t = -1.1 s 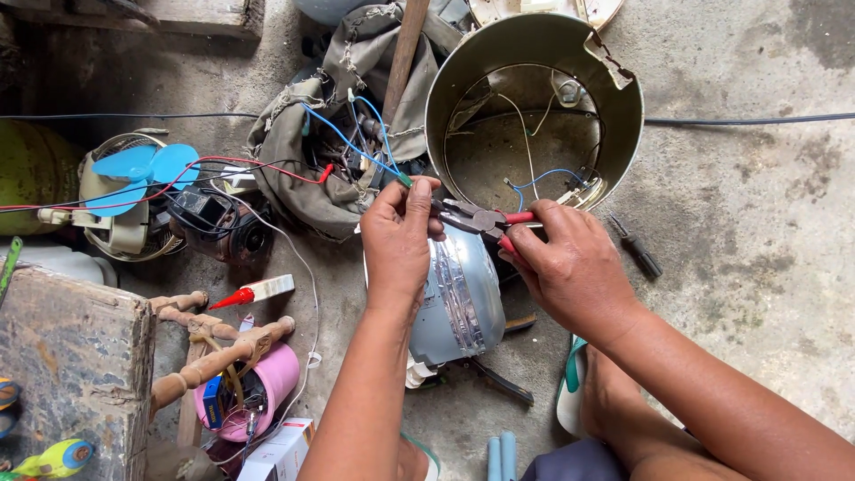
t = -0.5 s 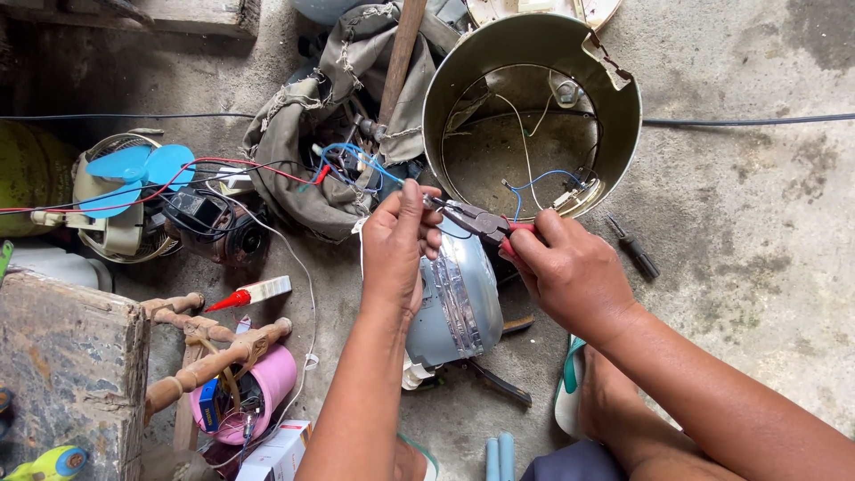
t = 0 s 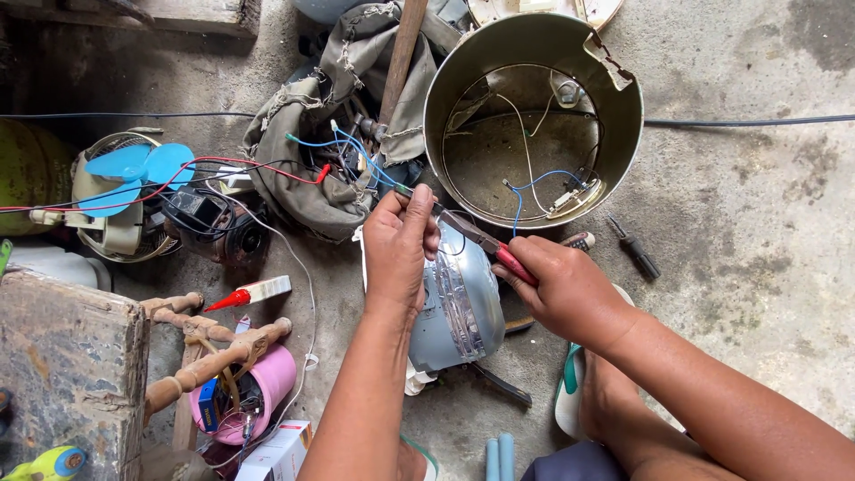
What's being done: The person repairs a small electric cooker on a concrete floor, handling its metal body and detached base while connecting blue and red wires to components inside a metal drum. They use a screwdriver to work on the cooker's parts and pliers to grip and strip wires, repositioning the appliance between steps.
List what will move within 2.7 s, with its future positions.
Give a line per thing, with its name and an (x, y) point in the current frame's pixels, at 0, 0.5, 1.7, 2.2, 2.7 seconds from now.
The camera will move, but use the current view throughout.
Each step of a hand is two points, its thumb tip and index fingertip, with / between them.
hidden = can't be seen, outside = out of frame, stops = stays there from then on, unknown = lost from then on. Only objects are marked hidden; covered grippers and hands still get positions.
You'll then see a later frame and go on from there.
left hand: (421, 189)/(430, 205) (421, 192)/(428, 211) (401, 174)/(412, 191) (403, 175)/(419, 193) (403, 191)/(424, 207)
right hand: (496, 272)/(511, 261) (495, 282)/(512, 261) (480, 280)/(501, 267) stops

